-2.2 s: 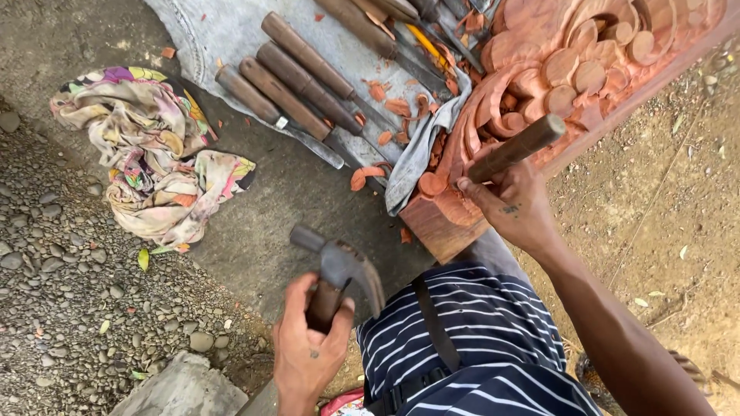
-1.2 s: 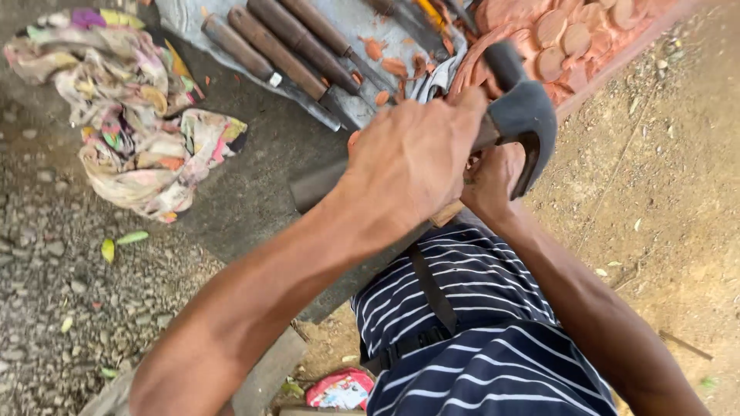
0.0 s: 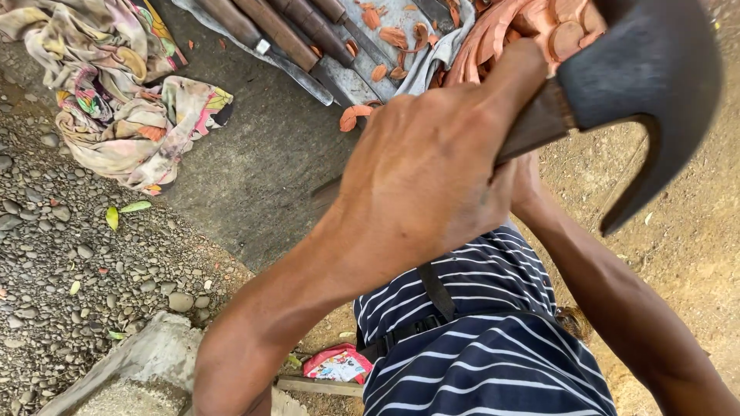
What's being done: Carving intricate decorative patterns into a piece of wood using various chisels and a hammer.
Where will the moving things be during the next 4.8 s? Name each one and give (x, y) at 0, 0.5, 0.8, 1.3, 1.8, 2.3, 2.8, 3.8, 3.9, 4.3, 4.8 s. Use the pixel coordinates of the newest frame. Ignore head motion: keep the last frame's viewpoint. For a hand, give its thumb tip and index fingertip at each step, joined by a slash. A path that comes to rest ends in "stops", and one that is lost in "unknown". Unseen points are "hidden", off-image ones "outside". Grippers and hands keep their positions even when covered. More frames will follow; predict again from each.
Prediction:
claw hammer with wooden handle: (555, 106) (488, 172) (374, 151) (449, 227) (516, 191) (510, 141) (503, 117) (547, 109) (537, 107) (515, 93) (538, 92)
narrow chisel with dark round handle: (547, 96) (525, 107) (513, 113) (416, 101) hidden hidden hidden hidden hidden hidden hidden
left hand: (496, 145)/(519, 82) (439, 160)/(455, 129) (377, 187)/(357, 160) (469, 234)/(447, 240) (528, 188)/(520, 193) (508, 165)/(491, 126) (498, 160)/(480, 120) (526, 157)/(528, 94) (522, 150)/(518, 91) (495, 149)/(476, 80) (516, 136)/(515, 80)
right hand: (458, 153)/(467, 132) (450, 168)/(457, 146) (475, 158)/(473, 143) (454, 128)/(442, 122) (458, 131)/(441, 116) (457, 134)/(445, 129) (458, 132)/(452, 123) (448, 112)/(431, 104) (447, 113)/(431, 105) (450, 115)/(430, 109) (458, 121)/(436, 119)

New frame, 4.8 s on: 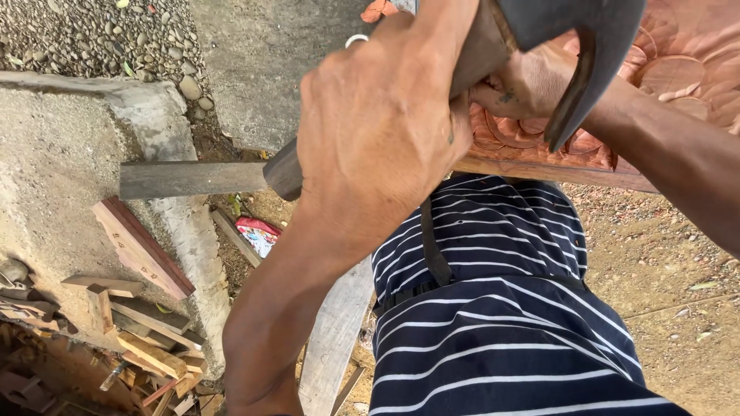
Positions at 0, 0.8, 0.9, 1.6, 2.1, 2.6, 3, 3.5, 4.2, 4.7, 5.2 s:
claw hammer with wooden handle: (491, 40) (456, 77) (445, 65) (441, 59) (364, 89) (282, 117) (284, 119) (287, 128) (281, 133) (283, 115) (275, 107)
narrow chisel with dark round handle: hidden hidden hidden hidden (481, 130) outside outside outside outside outside hidden
gouge with thick light-brown handle: hidden hidden hidden hidden hidden outside outside outside outside outside (495, 10)
left hand: (450, 84)/outside (413, 95)/(417, 21) (403, 93)/(405, 46) (412, 93)/(410, 11) (356, 112)/(344, 77) (300, 124)/(276, 125) (299, 127)/(281, 126) (301, 132)/(291, 127) (300, 135)/(288, 131) (301, 121)/(277, 123) (298, 120)/(277, 121)
right hand: (478, 93)/(460, 73) (472, 112)/(471, 92) (456, 107)/(457, 91) (461, 102)/(459, 78) (456, 146)/(451, 120) outside outside outside outside outside (446, 72)/(460, 71)

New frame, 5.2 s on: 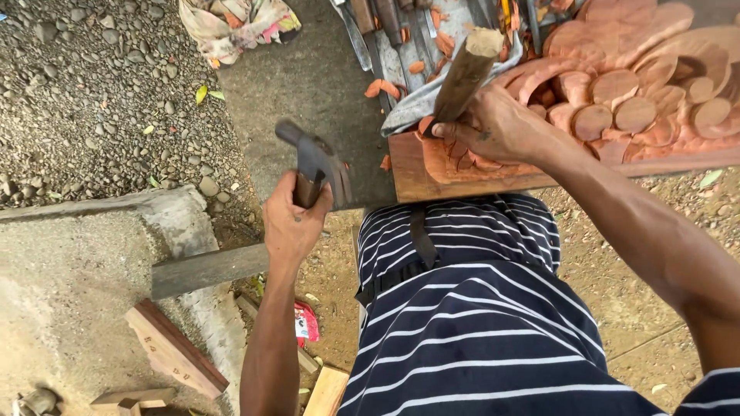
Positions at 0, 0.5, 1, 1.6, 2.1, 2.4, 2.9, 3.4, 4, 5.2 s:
claw hammer with wooden handle: (308, 183) (396, 151) (475, 131) (477, 128) (464, 142) (454, 149) (300, 170) (316, 164) (435, 129) (292, 158)
gouge with thick light-brown handle: (462, 81) (491, 87) hidden hidden (475, 87) (514, 96) (590, 113) (467, 107) hidden (573, 300)
left hand: (327, 189)/(311, 193) (430, 160)/(393, 150) (444, 158)/(449, 102) (455, 159)/(460, 100) (433, 175)/(434, 137) (411, 165)/(419, 135) (317, 180)/(298, 171) (333, 174)/(316, 164) (400, 154)/(410, 114) (424, 205)/(436, 174)
right hand: (438, 129)/(447, 127) (447, 136)/(442, 124) (455, 130)/(455, 121) (459, 136)/(452, 123) (452, 149)/(452, 137) (452, 157)/(460, 157) (530, 169)/(539, 179) (448, 137)/(440, 136) (453, 153)/(455, 154) (522, 277)/(526, 275)

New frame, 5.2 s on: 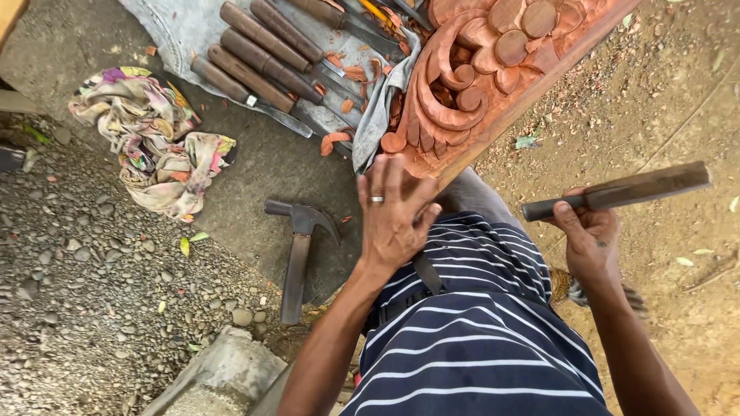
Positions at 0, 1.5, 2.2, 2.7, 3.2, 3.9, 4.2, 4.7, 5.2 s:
gouge with thick light-brown handle: (619, 193) outside stops
wood-handled chisel with shiny ferrule: (243, 96) (243, 96) (243, 96) (243, 96) (243, 96) (243, 96) (238, 98) (205, 114) (280, 105)
left hand: (435, 206)/(426, 175) (450, 188)/(428, 163) (438, 197)/(433, 185) (451, 184)/(445, 158) (452, 181)/(447, 157) (245, 79)/(188, 60) (240, 87)/(185, 77) (211, 114)/(176, 88) (284, 86)/(259, 41)
right hand: (560, 205)/(561, 200) outside outside outside outside outside outside (565, 63)/(579, 35) (421, 241)/(424, 202)

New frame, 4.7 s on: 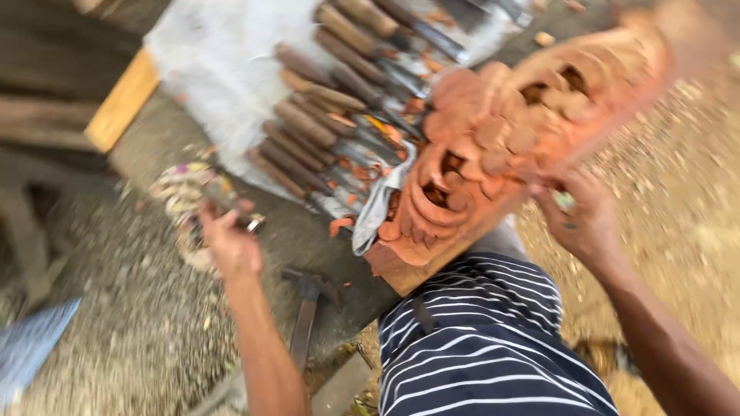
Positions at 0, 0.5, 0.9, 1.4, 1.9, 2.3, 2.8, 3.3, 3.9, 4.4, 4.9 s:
wood-handled chisel with shiny ferrule: (231, 210) (280, 216) (313, 230) (378, 195) (572, 131) (598, 116) (601, 127) (589, 127) (599, 120) (591, 121) (583, 122)
left hand: (235, 212)/(213, 191) (282, 208)/(267, 173) (314, 222)/(314, 188) (385, 191)/(382, 152) (588, 129)/(602, 90) (608, 122)/(617, 97) (613, 128)/(626, 101) (593, 130)/(608, 101) (609, 124)/(622, 93) (596, 128)/(614, 98) (593, 124)/(606, 94)
right hand: (528, 190)/(539, 169) (396, 328)/(403, 292) (421, 292)/(444, 252) (418, 294)/(439, 259) (634, 141)/(655, 103) (615, 135)/(638, 92) (610, 134)/(640, 109) (589, 131)/(615, 112) (605, 139)/(635, 109) (591, 132)/(619, 109) (593, 136)/(624, 108)

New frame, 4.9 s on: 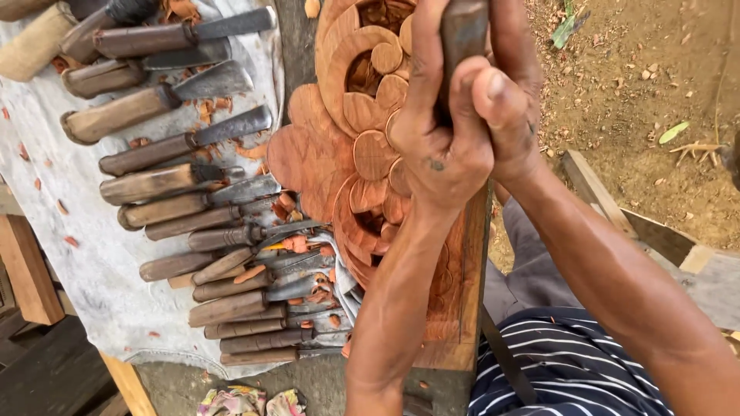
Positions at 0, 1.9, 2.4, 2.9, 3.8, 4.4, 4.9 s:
wood-handled chisel with shiny ferrule: (462, 52) (475, 42) (474, 44) (481, 48) (481, 83) (492, 48) (500, 53)
left hand: (469, 63)/(436, 17) (498, 56)/(465, 13) (487, 71)/(461, 30) (491, 72)/(465, 31) (509, 66)/(495, 46) (508, 54)/(472, 18) (499, 78)/(473, 34)

